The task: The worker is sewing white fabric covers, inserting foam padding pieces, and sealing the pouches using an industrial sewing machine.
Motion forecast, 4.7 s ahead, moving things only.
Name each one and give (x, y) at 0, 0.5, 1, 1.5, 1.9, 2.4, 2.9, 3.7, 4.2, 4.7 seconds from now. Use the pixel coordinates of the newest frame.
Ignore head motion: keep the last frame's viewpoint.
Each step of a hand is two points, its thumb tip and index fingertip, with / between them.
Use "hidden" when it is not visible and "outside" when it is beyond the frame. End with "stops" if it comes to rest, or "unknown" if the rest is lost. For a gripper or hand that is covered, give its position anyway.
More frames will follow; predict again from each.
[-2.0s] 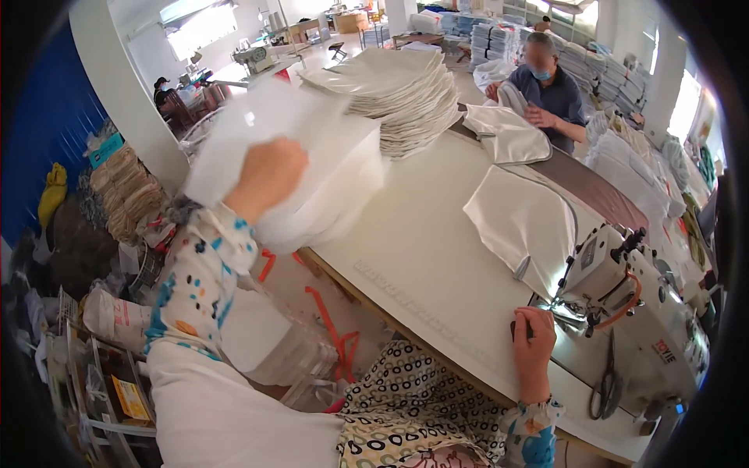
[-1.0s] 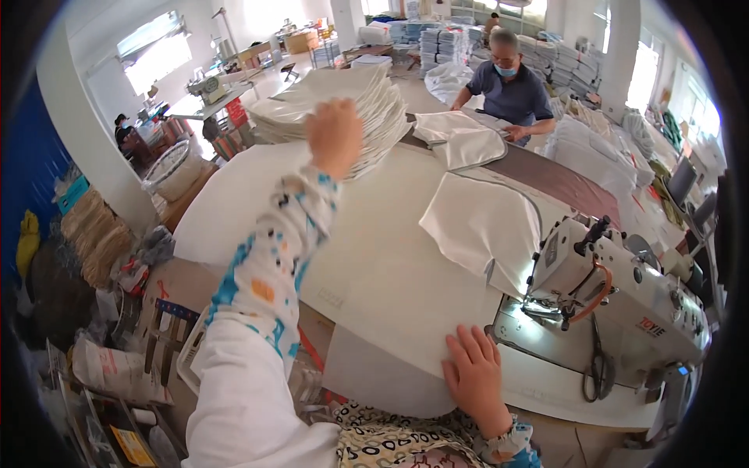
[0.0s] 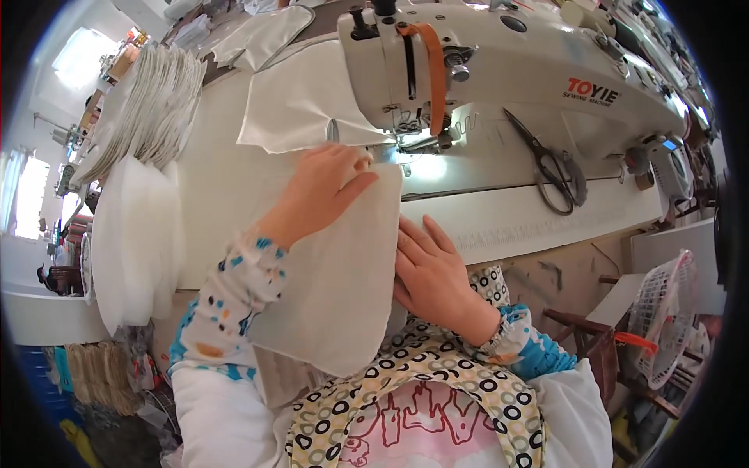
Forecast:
white satin cover with gray loop: (330, 267) (335, 277) (337, 275) (357, 262) (358, 260) (355, 255) (357, 250) (332, 218) (333, 184) (333, 186)
left hand: (365, 173)/(359, 160) (371, 177)/(360, 173) (372, 174)/(362, 171) (389, 156)/(384, 150) (380, 166)/(392, 157) (381, 161)/(390, 151) (392, 172)/(389, 148) (410, 236)/(404, 186) (402, 241)/(411, 193) (387, 262)/(419, 231)
right hand: (394, 277)/(384, 240) (391, 220)/(391, 191) (398, 222)/(395, 181) (410, 195)/(403, 160) (412, 193)/(404, 158) (428, 169)/(431, 144) (454, 132)/(453, 118) (434, 287)/(422, 279) (432, 279)/(417, 267) (430, 275)/(413, 262)

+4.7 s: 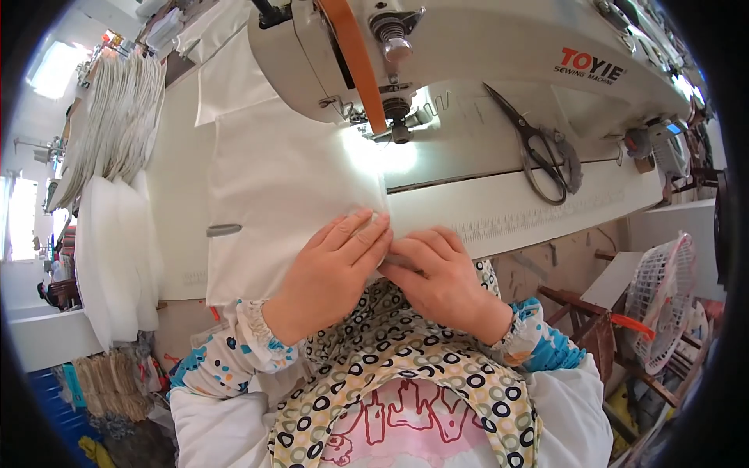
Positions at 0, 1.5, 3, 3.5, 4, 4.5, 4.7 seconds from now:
white satin cover with gray loop: (293, 187) (260, 130) (258, 159) (257, 169) (259, 169) (316, 189) (294, 176)
left hand: (357, 264)/(389, 229) (298, 200)/(335, 179) (336, 206)/(364, 172) (336, 182)/(353, 153) (343, 190)/(355, 176) (316, 151)/(325, 147) (299, 132)/(299, 125)
right hand: (404, 275)/(384, 263) (403, 181)/(368, 163) (399, 185)/(371, 159) (353, 258)/(342, 235) (382, 241)/(369, 225) (378, 210)/(371, 196) (372, 211)/(367, 194)

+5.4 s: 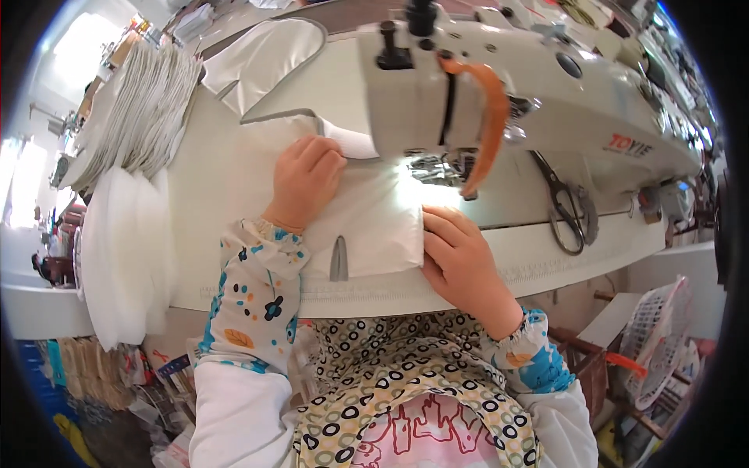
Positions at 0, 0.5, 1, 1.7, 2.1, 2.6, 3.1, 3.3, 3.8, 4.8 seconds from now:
black metal scissors: (559, 199) (559, 199) (559, 199) (559, 199) (561, 195) (517, 281) (212, 244) (191, 237) (402, 332) (542, 217)
white satin cover with gray trim: (263, 61) (263, 61) (263, 61) (263, 61) (257, 63) (227, 64) (169, 82) (167, 81) (246, 41) (255, 50)
white satin cover with gray loop: (345, 205) (322, 209) (327, 210) (316, 185) (293, 201) (293, 201) (293, 201) (293, 201) (293, 201) (300, 204)
left hand: (340, 158)/(335, 161) (351, 160)/(362, 152) (368, 162)/(376, 149) (398, 235)/(400, 195) (272, 117)/(267, 111) (209, 157)/(191, 149) (163, 141)/(153, 126) (163, 150)/(152, 137) (202, 121)/(205, 110) (429, 237)/(411, 194)
right hand: (421, 253)/(415, 232) (431, 255)/(424, 233) (432, 254)/(425, 232) (438, 262)/(429, 250) (568, 227)/(570, 205) (511, 321)/(518, 302) (195, 241)/(219, 276) (172, 220)/(196, 266) (408, 380)/(409, 338) (539, 243)/(557, 230)

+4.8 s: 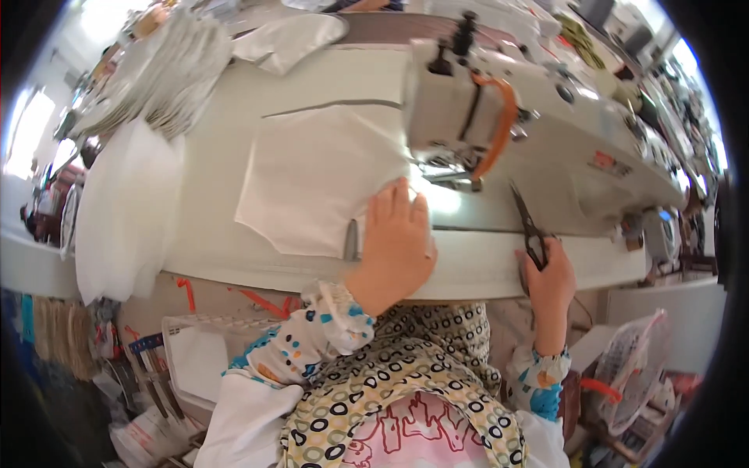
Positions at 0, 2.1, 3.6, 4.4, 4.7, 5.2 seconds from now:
white satin cover with gray loop: (328, 178) (347, 145) (340, 135) (334, 121) (335, 119) (320, 109)
left hand: (428, 236)/(418, 194) (394, 216)/(410, 203) (392, 217)/(410, 210) (396, 183)/(407, 178) (401, 181)/(414, 175) (391, 179)/(400, 165)
right hand: (527, 255)/(543, 245) (439, 231)/(430, 224) (441, 228)/(424, 212) (486, 192)/(490, 186) (499, 189)/(500, 185) (432, 210)/(433, 203)

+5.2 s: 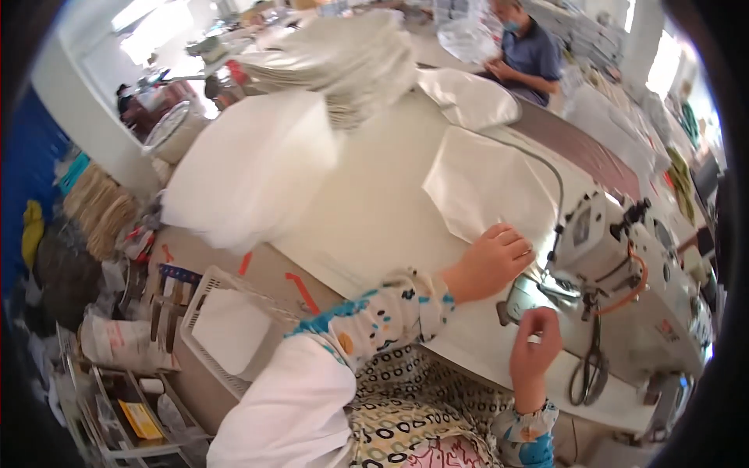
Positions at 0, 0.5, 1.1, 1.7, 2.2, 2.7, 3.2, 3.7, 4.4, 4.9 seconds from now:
white satin cover with gray loop: (489, 187) (519, 184) (527, 187) stops
thin white foam sheet: (246, 164) (235, 159) (408, 252) (422, 295) (422, 295) (422, 295) (422, 295) (499, 311) (439, 388) (445, 388)
white satin cover with gray loop: (328, 47) (328, 47) (328, 47) (319, 34) (327, 35) (488, 101) (444, 351) (445, 351) (451, 349) (451, 348)
left hand: (514, 274)/(527, 265) (237, 181)/(227, 181) (403, 139)/(396, 144) (332, 57)/(324, 59) (352, 53)/(339, 50) (454, 159)/(448, 153) (502, 294)/(499, 277) (510, 292)/(503, 276) (517, 287)/(506, 277) (517, 285)/(508, 275)
right hand: (533, 313)/(537, 308) (492, 243)/(503, 222) (445, 318)/(443, 296) (466, 354)/(470, 330) (462, 352)/(466, 331) (466, 348)/(479, 324) (462, 367)/(478, 346) (472, 363)/(484, 348) (502, 317)/(521, 294) (501, 326)/(519, 296)

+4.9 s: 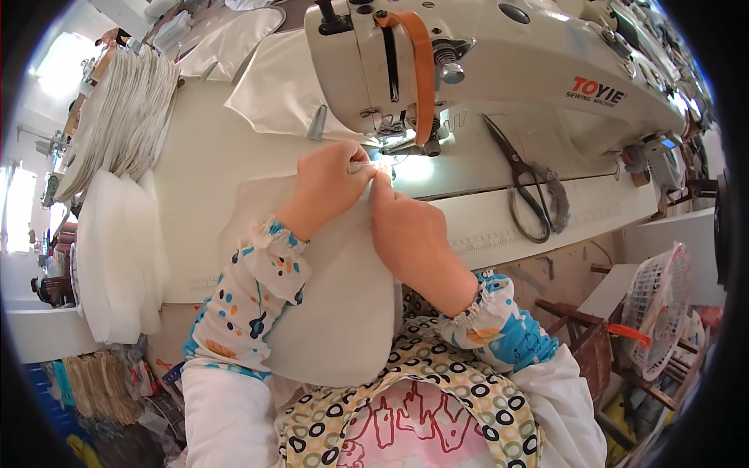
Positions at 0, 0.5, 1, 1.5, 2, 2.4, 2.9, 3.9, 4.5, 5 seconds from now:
black metal scissors: (521, 175) (521, 175) (521, 175) (521, 175) (521, 175) (521, 175) (526, 172) (315, 189) (412, 243) (526, 192)
white satin cover with gray loop: (281, 88) (281, 88) (281, 88) (281, 88) (281, 88) (281, 88) (292, 56) (269, 77) (272, 54) (164, 99)
white satin cover with gray loop: (334, 281) (341, 280) (342, 271) (338, 263) (336, 260) (330, 250) (334, 259) stops
left hand: (371, 167)/(357, 165) (357, 174)/(371, 165) (356, 166)/(373, 154) (359, 169)/(369, 148) (358, 170)/(369, 147) (350, 167)/(364, 142) (346, 114)/(367, 99) (364, 125)/(364, 108) (316, 97)/(318, 77) (110, 196)/(98, 184)
right hand: (388, 216)/(386, 175) (391, 204)/(387, 165) (391, 194)/(386, 159) (441, 138)/(442, 114) (443, 120)/(446, 120) (424, 258)/(412, 253) (518, 209)/(515, 190) (385, 152)/(352, 208) (449, 258)/(454, 252) (524, 208)/(535, 186)

